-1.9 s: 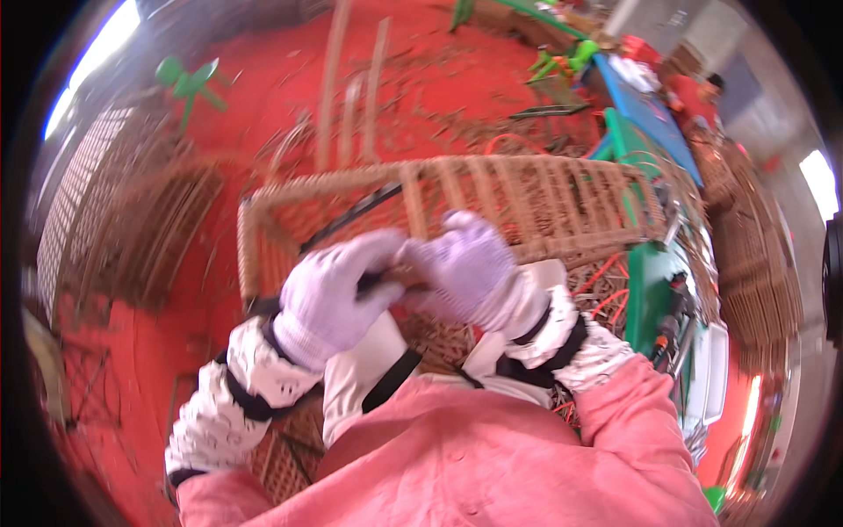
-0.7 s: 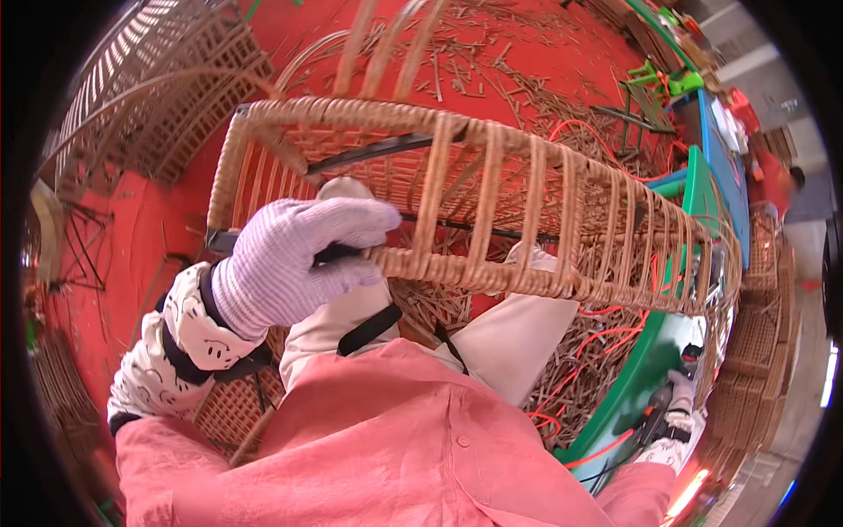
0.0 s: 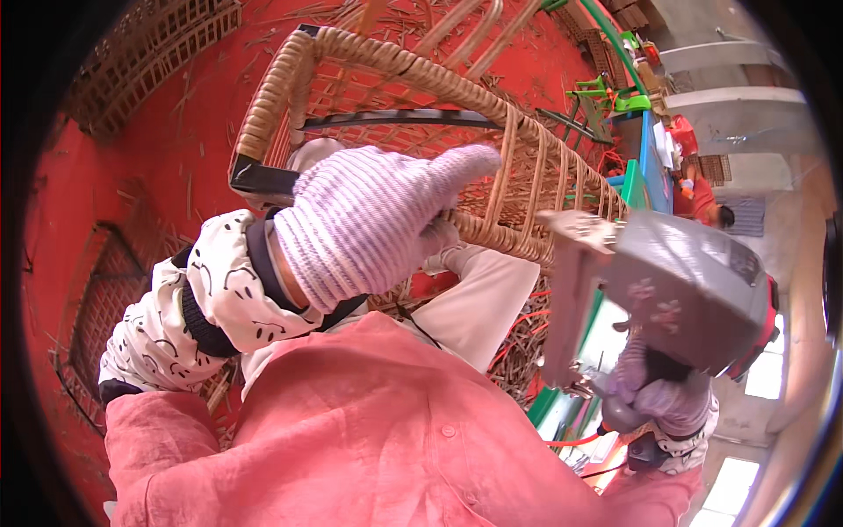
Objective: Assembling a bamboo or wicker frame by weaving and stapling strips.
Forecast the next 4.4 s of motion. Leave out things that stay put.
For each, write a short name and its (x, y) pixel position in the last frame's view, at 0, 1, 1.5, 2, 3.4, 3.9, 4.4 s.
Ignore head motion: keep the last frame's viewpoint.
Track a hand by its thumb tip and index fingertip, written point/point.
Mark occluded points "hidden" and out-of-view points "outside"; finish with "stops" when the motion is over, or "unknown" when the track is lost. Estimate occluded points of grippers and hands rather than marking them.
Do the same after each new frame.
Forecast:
woven wicker frame: (448, 152) (409, 131) (506, 157) (543, 158) (562, 180) (550, 174) (548, 183)
gray pneumatic staple gun: (665, 303) (632, 270) (637, 294) (604, 348) stops
left hand: (425, 233)/(473, 164) (424, 236)/(484, 147) (441, 213)/(470, 172) (412, 147)/(424, 106) (457, 157)/(452, 117) (443, 187)/(438, 149) (451, 223)/(440, 180)
right hand: (640, 371)/(632, 335) (612, 329)/(602, 340) (619, 372)/(620, 340) (590, 355)/(606, 359) (608, 258)/(628, 250) (598, 267)/(618, 258) (603, 280)/(622, 274)

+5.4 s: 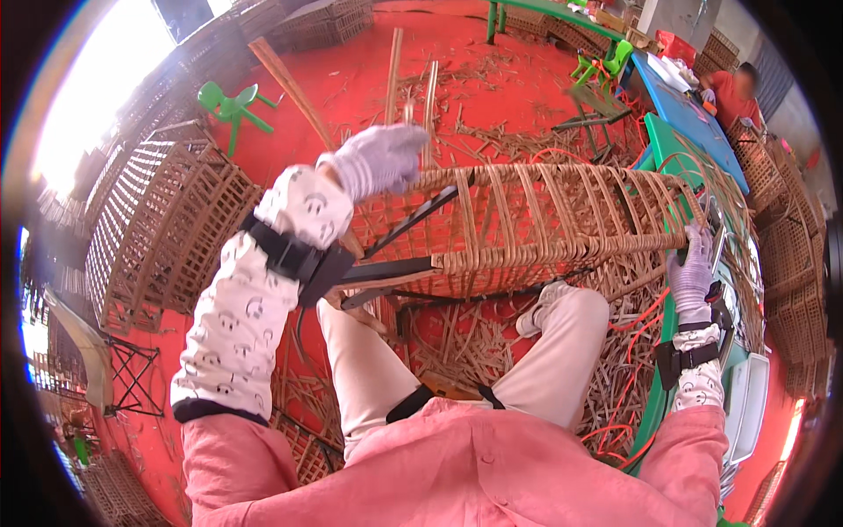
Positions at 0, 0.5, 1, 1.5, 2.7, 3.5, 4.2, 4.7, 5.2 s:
woven wicker frame: (507, 227) (500, 226) (490, 231) (493, 236) (499, 234) (501, 233) (493, 243) (476, 252) (478, 246)
short wicker strip: (408, 116) (418, 218) (434, 282) (438, 323) (433, 243) (406, 217) (363, 217) (421, 364) (426, 231)
left hand: (413, 165)/(423, 160) (426, 196)/(425, 179) (425, 238)/(438, 217) (417, 201)/(422, 176) (433, 280)/(425, 284) (429, 269)/(430, 256) (405, 263)/(413, 259) (426, 362)/(430, 344) (407, 270)/(392, 268)
right hand: (677, 253)/(688, 226) (680, 245)/(695, 214) (455, 242)/(422, 308) (450, 319)/(449, 365) (420, 274)/(421, 266) (443, 220)/(456, 218) (424, 255)/(440, 251) (425, 316)/(420, 275) (430, 295)/(434, 269)

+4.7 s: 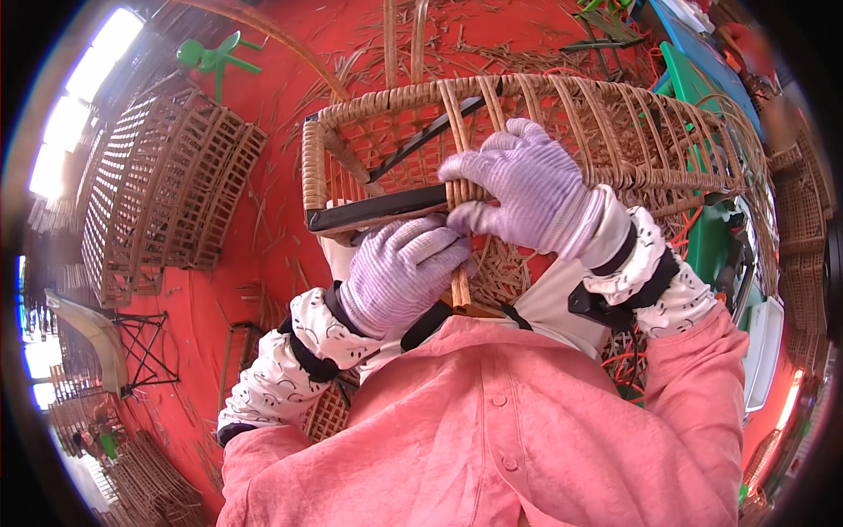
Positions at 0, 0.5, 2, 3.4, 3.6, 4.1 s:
short wicker strip: (460, 270) (457, 124) (463, 129) (446, 194) (449, 194) (440, 199)
left hand: (459, 272)/(465, 249) (431, 173)/(412, 174) (390, 175)/(388, 166) (422, 214)/(433, 174) (430, 207)/(446, 168) (445, 170)/(452, 157)
right hand: (459, 217)/(450, 172) (460, 197)/(465, 167) (447, 205)/(466, 178) (446, 209)/(448, 157) (448, 210)/(448, 158) (464, 212)/(454, 153)

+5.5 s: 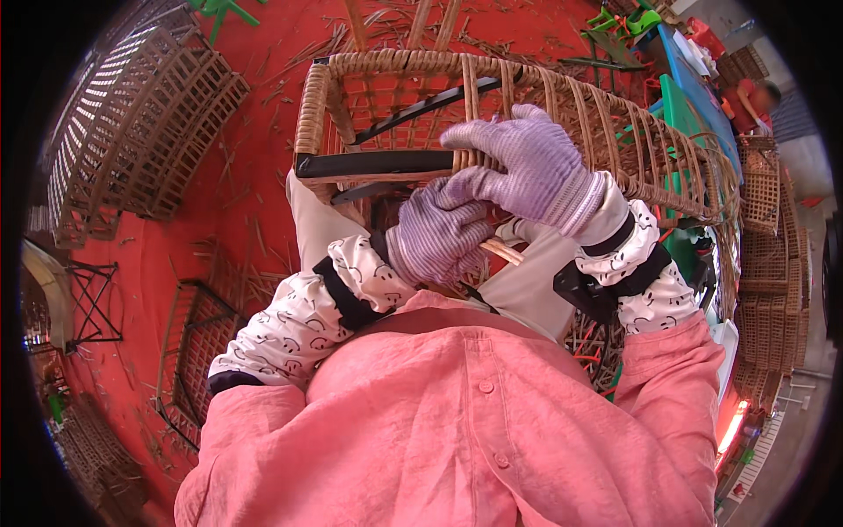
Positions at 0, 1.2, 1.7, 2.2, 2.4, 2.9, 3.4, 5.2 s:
woven wicker frame: (514, 132) (528, 121) (526, 130) (521, 129) (516, 127) (510, 130) (519, 124) (531, 162)
short wicker strip: (498, 248) (464, 150) (454, 96) (452, 103) (450, 107) (451, 165) (452, 158) hidden
left hand: (487, 242)/(498, 222) (452, 144)/(463, 128) (447, 107)/(458, 106) (458, 93)/(463, 95) (459, 96)/(465, 105) (445, 226)/(451, 208) (412, 142)/(411, 146) (421, 177)/(428, 152)
right hand: (453, 186)/(453, 140) (452, 174)/(469, 138) (455, 112)/(480, 130) (465, 131)/(476, 134) (470, 155)/(482, 100) (453, 183)/(447, 146) (436, 179)/(466, 153) (693, 285)/(692, 284)

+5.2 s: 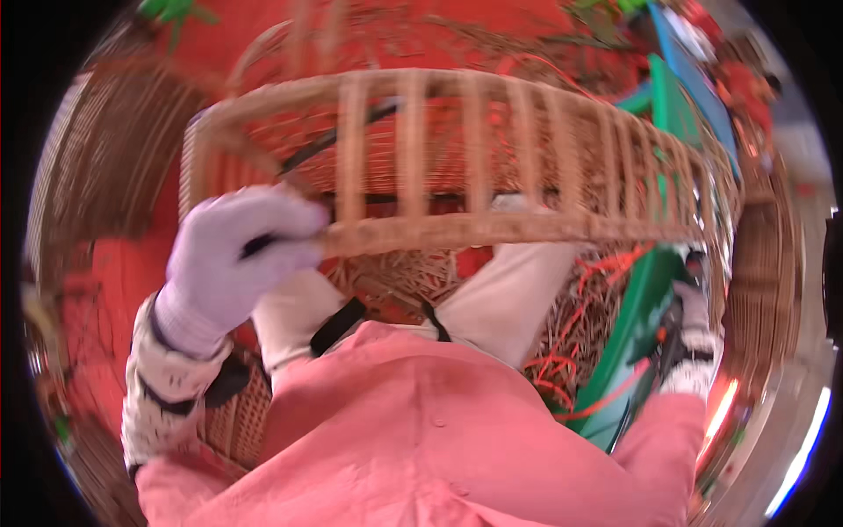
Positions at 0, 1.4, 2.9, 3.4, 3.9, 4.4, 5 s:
woven wicker frame: (468, 165) (369, 138) (457, 136) (450, 126) stops
gray pneumatic staple gun: (688, 287) (317, 292) (672, 279) stops
pink-handled cutters: hidden hidden hidden hidden (643, 344) (607, 344) (486, 338)
long wicker strip: hidden hidden (336, 1) (278, 233) (279, 219) (285, 207) (375, 207)
left hand: (292, 258)/(295, 226) (293, 267)/(275, 136) (323, 61)/(322, 57) (302, 155)/(303, 94) (288, 314)/(287, 299) (321, 284)/(328, 267) (399, 266)/(407, 252)
right hand: (670, 281)/(669, 278) (503, 374)/(425, 264) (655, 267)/(674, 259) (683, 309)/(680, 307) (650, 362)/(657, 369) (648, 365)/(653, 364) (478, 362)/(463, 301)

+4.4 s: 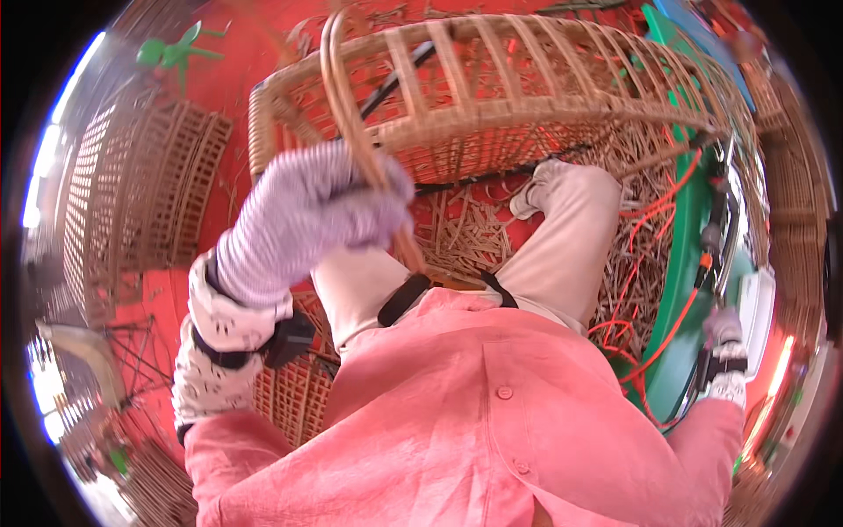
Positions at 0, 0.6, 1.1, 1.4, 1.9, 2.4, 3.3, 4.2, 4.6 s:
pink-handled cutters: (669, 295) (553, 277) (535, 286) (532, 288) (696, 302) (714, 335) hidden hidden hidden
thin metal blade tool: (748, 310) (748, 310) (748, 310) (748, 310) (748, 310) (748, 310) (574, 229) (395, 162) (394, 176)
long wicker strip: (358, 138) (438, 136) (459, 153) (458, 157) (281, 171) (272, 94) (318, 97) (334, 91) (339, 101)
left hand: (394, 204)/(399, 193) (465, 184)/(470, 175) (477, 208)/(482, 199) (469, 212)/(478, 203) (275, 107)/(281, 97) (289, 113)/(294, 113) (330, 122)/(334, 112) (357, 134)/(352, 111) (355, 146)/(349, 123)
right hand: (710, 323)/(715, 323) (548, 300)/(526, 241) (534, 296)/(511, 256) (532, 297)/(509, 261) (685, 297)/(699, 278) (703, 350)/(707, 356) (608, 273)/(582, 218) (447, 148)/(397, 154) (486, 210)/(417, 169)

